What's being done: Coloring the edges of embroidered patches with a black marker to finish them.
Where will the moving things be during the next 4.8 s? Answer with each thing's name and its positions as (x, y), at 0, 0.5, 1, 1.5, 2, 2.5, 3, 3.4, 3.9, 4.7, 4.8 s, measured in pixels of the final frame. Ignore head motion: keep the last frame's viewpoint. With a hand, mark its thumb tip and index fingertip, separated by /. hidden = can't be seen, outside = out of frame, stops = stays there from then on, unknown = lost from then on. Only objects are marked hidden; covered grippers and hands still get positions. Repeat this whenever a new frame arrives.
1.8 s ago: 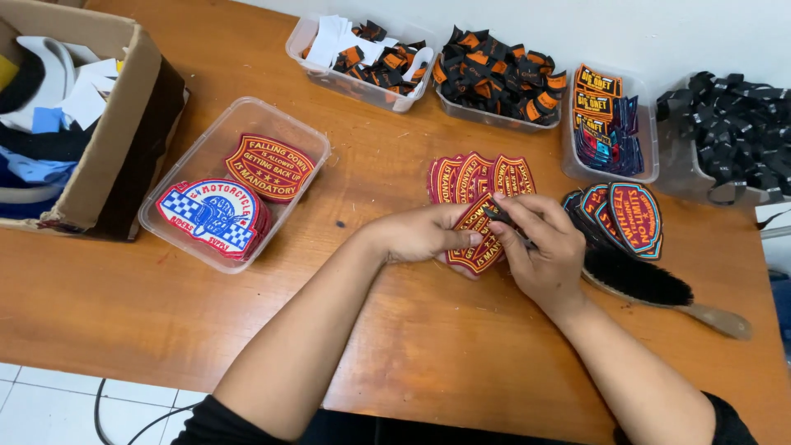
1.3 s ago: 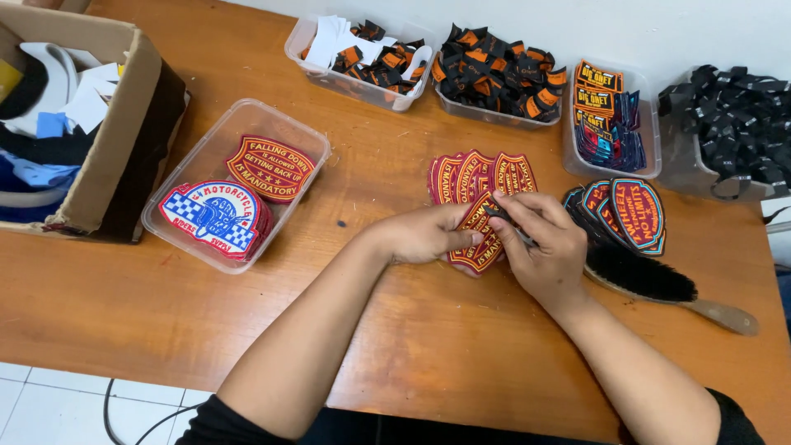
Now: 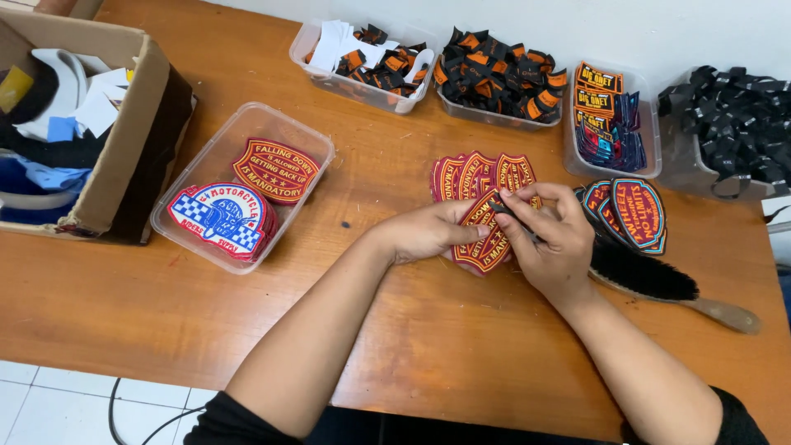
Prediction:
red and yellow embroidered patch: (486, 232) (487, 230) (488, 229) (489, 229) (489, 227) (489, 228) (472, 238) (465, 246) (467, 261) (474, 258) (474, 258)
small black thread snips: (514, 219) (513, 223) (515, 221) (516, 219) (517, 219) (520, 219) (543, 209) (523, 212) (515, 241) (506, 239) (505, 239)
left hand: (491, 232)/(513, 211) (493, 231)/(513, 203) (497, 228)/(520, 196) (496, 229)/(519, 194) (494, 228)/(514, 196) (497, 227)/(520, 194) (481, 217)/(511, 212) (492, 199)/(502, 246) (494, 219)/(513, 238) (502, 211)/(515, 258) (501, 210)/(515, 257)
right hand: (505, 212)/(506, 191) (500, 215)/(506, 200) (502, 212)/(506, 200) (505, 212)/(507, 202) (503, 211)/(506, 202) (504, 210)/(506, 200) (523, 205)/(534, 183) (523, 222)/(519, 194) (526, 225)/(546, 244) (521, 215)/(542, 247) (518, 217)/(540, 246)

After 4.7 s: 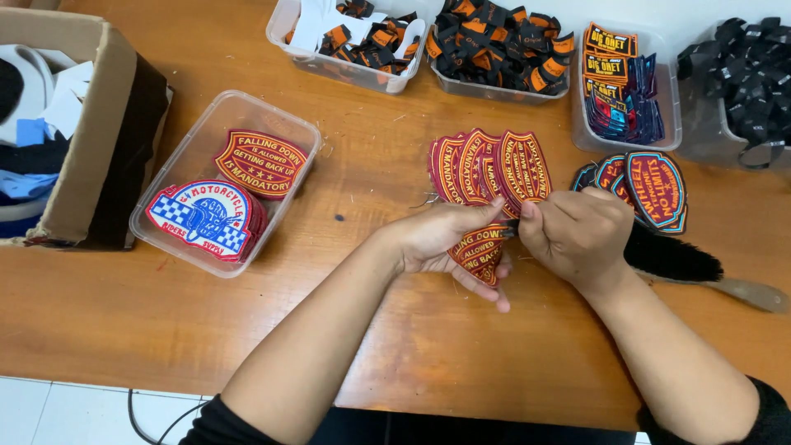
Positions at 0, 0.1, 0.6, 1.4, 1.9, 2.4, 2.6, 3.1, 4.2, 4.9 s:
red and yellow embroidered patch: (478, 251) (478, 251) (477, 250) (478, 247) (478, 246) (479, 243) (479, 242) (485, 228) stops
small black thread snips: (513, 229) (512, 228) (509, 227) (511, 228) (513, 224) (525, 215) (540, 208) (512, 210) (510, 216) (522, 211)
left hand: (507, 198)/(523, 248) (506, 197)/(523, 248) (507, 196)/(526, 247) (506, 193)/(521, 249) (505, 193)/(524, 245) (504, 186)/(522, 237) (500, 187)/(518, 221) (476, 162)/(533, 167) (474, 167)/(535, 176) (469, 165)/(534, 171)
right hand: (529, 202)/(553, 235) (525, 204)/(551, 234) (524, 202)/(548, 233) (526, 201)/(551, 233) (533, 201)/(555, 235) (546, 191)/(562, 230) (556, 216)/(530, 212) (507, 211)/(508, 193) (503, 217)/(502, 196) (516, 209)/(516, 187)

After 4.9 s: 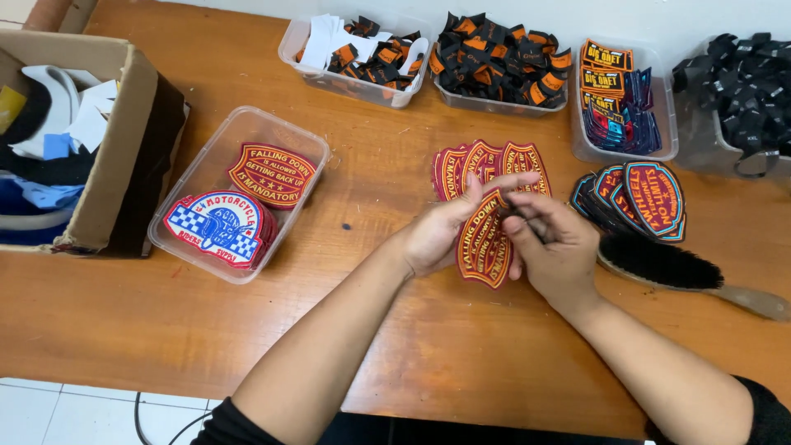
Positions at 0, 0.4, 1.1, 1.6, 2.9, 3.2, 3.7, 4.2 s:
red and yellow embroidered patch: (484, 239) (485, 235) (487, 239) (477, 227) (507, 218) (506, 216) (500, 204) (502, 205)
small black thread snips: (524, 220) (518, 225) (518, 223) (563, 215) (574, 197) (567, 200) (539, 199) (538, 199)
left hand: (471, 175)/(534, 181) (468, 167)/(533, 172) (471, 176)/(534, 184) (429, 153)/(532, 179) (511, 216)/(521, 201) (514, 209)/(523, 190) (506, 192)/(510, 169) (506, 195)/(509, 171)
right hand: (518, 217)/(518, 197) (519, 219)/(528, 200) (516, 217)/(524, 198) (551, 198)/(559, 178) (544, 181)/(542, 192) (536, 189)/(541, 183) (527, 196)/(534, 188) (526, 195)/(531, 193)

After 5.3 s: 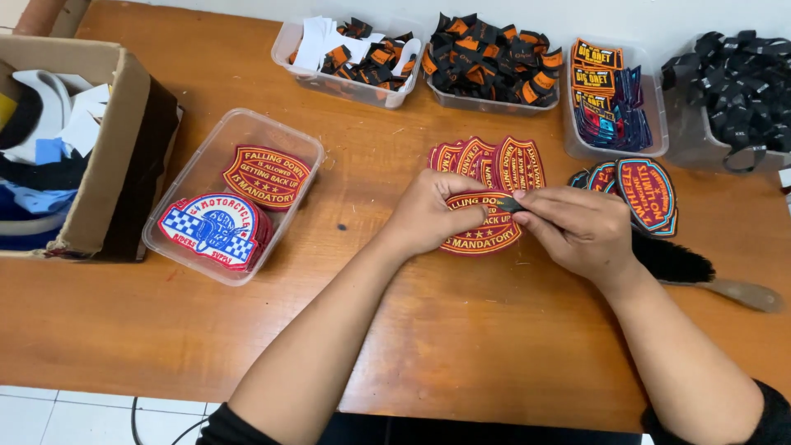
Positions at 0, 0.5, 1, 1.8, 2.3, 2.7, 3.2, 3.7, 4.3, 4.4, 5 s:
red and yellow embroidered patch: (480, 222) (477, 224) (477, 224) (482, 220) (486, 219) (498, 206) (503, 203) stops
small black thread snips: (515, 206) (513, 208) (515, 207) (547, 201) (538, 203) (563, 192) (536, 205) stops
left hand: (486, 215)/(499, 193) (488, 216)/(498, 198) (486, 215)/(497, 197) (487, 211)/(496, 195) (509, 202)/(495, 210) (490, 202)/(502, 192) (495, 194)/(501, 194) (494, 198)/(500, 200) (500, 196)/(510, 190) (498, 195)/(508, 192) (496, 197)/(498, 195)
right hand: (518, 207)/(516, 205) (515, 209)/(516, 208) (519, 206)/(517, 207) (531, 198)/(535, 180) (520, 205)/(540, 170) (535, 187)/(566, 163) (516, 195)/(524, 189) stops

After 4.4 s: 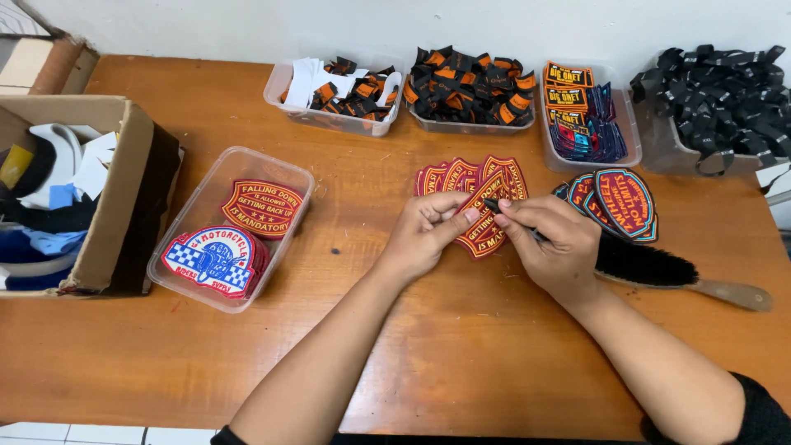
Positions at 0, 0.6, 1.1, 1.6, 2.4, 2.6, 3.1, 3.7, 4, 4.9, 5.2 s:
left hand: (478, 212)/(487, 208) (477, 214)/(478, 212) (476, 210)/(478, 212) (465, 200)/(479, 199) (458, 198)/(477, 188) (457, 200)/(477, 192) (460, 196)/(485, 198) (482, 217)/(486, 183) stops
right hand: (498, 211)/(500, 210) (495, 215)/(498, 209) (496, 215)/(495, 216) (504, 207)/(509, 196) (494, 211)/(497, 206) (492, 212)/(497, 206) (500, 210)/(507, 198) (495, 210)/(500, 204) stops

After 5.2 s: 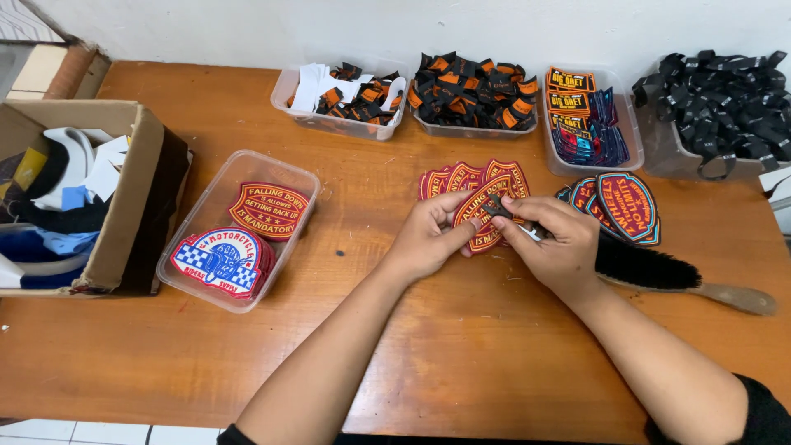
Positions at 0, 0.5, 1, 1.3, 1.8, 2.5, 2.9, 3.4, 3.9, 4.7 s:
red and yellow embroidered patch: (484, 214) (486, 211) (489, 198) (492, 188) (492, 190) (493, 194) (492, 195) (499, 198) stops
left hand: (482, 224)/(489, 189) (484, 231)/(487, 186) (488, 230)/(484, 173) (484, 224)/(476, 162) (486, 228)/(482, 168) (467, 199)/(481, 202) (464, 195)/(487, 207) (474, 209)/(492, 216) (472, 192)/(482, 211) (469, 199)/(494, 206)
right hand: (498, 214)/(502, 205) (494, 221)/(495, 212) (497, 215)/(498, 206) (492, 220)/(493, 214) (494, 220)/(496, 213) (489, 225)/(495, 214) (492, 220)/(499, 206) (511, 208)/(518, 197) (494, 219)/(499, 207) (491, 225)/(497, 211)

